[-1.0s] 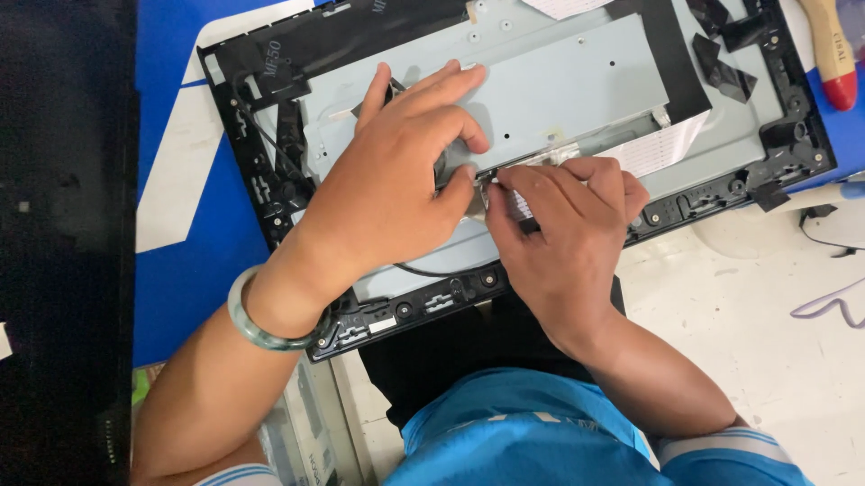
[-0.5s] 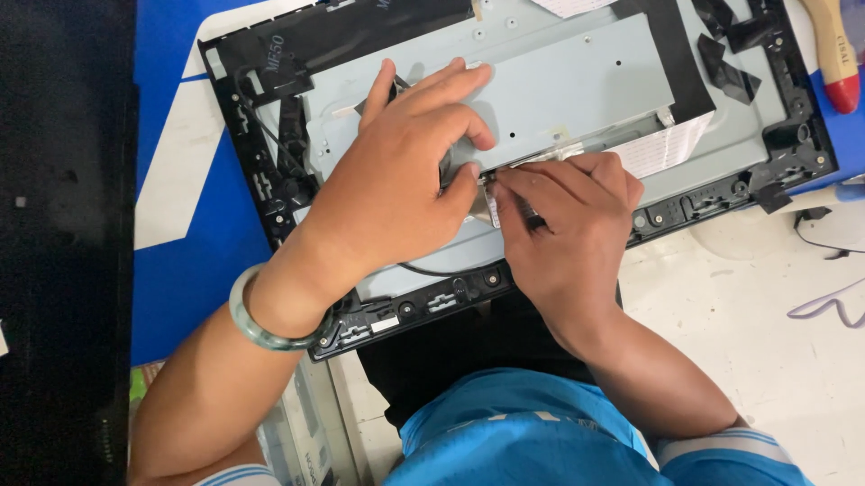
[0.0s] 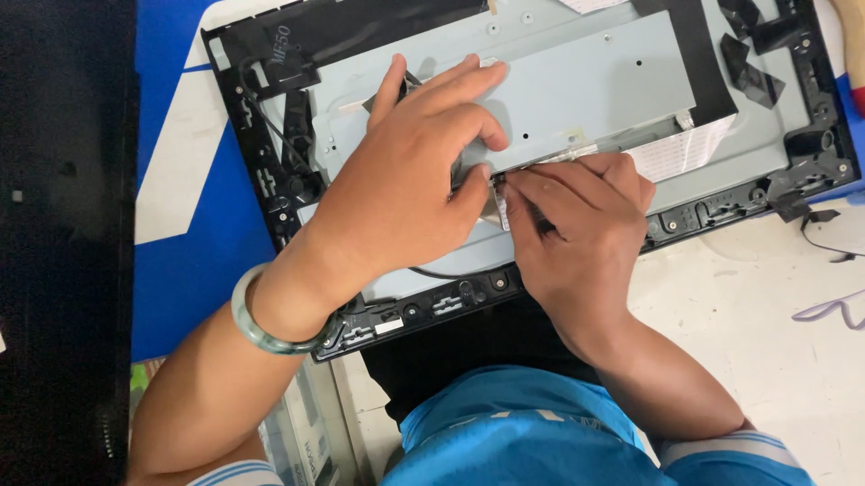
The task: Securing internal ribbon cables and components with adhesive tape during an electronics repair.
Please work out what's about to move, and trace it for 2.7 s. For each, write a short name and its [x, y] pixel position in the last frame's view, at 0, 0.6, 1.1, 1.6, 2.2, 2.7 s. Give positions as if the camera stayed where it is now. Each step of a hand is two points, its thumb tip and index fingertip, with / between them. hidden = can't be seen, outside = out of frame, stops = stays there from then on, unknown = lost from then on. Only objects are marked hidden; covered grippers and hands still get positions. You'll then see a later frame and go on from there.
white flat ribbon cable: [641, 162] [635, 163] [637, 159] [638, 157] [622, 166] [623, 168]
left hand: [479, 167]/[488, 165] [476, 162]/[489, 161] [473, 160]/[493, 155] [470, 145]/[505, 117] [461, 141]/[509, 99] [461, 141]/[507, 101]
right hand: [511, 177]/[507, 183] [515, 171]/[521, 178] [517, 156]/[538, 177] [517, 163]/[525, 176] [520, 187]/[498, 174] [512, 190]/[516, 170]

